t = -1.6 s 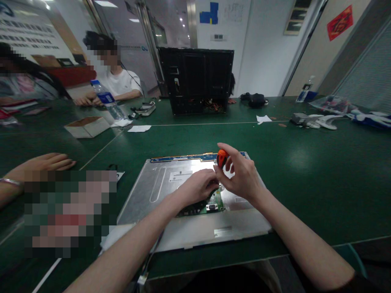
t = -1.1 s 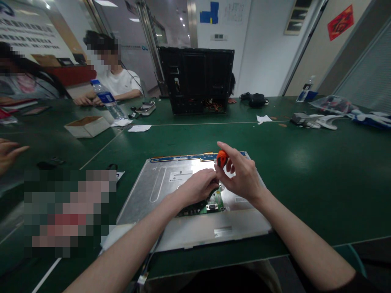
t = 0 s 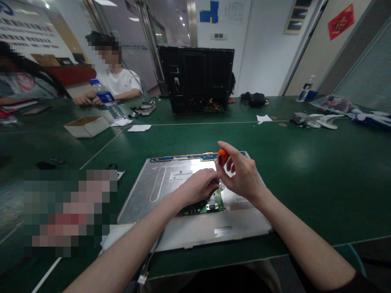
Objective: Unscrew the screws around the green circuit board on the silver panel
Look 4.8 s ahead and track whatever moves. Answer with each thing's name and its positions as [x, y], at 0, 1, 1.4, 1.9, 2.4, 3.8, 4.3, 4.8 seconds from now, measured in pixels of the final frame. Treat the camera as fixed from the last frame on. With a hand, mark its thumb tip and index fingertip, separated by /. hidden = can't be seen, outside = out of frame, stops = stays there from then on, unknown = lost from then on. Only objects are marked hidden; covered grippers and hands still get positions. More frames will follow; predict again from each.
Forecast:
orange and black screwdriver: [222, 160] [222, 160] [222, 159] [225, 160] [226, 160] [235, 159] [247, 180] [250, 179]
left hand: [216, 184]/[218, 184] [217, 184]/[220, 184] [217, 185]/[218, 185] [217, 185]/[218, 185] [209, 177]/[213, 174] [213, 202]/[216, 209] [218, 208]/[222, 210] [217, 211]/[224, 209]
right hand: [220, 165]/[218, 145] [220, 165]/[218, 144] [220, 164]/[218, 146] [221, 164]/[221, 146] [221, 165]/[224, 146] [229, 163]/[236, 143] [241, 181]/[254, 158] [246, 180]/[258, 160]

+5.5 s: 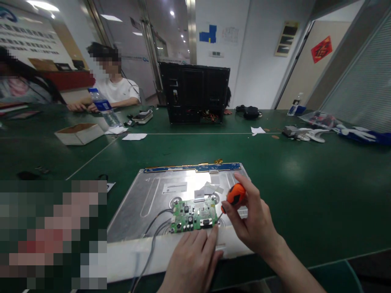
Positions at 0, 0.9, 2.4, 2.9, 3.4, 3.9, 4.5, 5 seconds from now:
right hand: [227, 204]/[234, 175] [230, 201]/[236, 176] [228, 207]/[234, 181] [228, 207]/[234, 181] [227, 208]/[235, 181] [228, 211]/[232, 185] [222, 211]/[229, 186] [226, 210]/[231, 184]

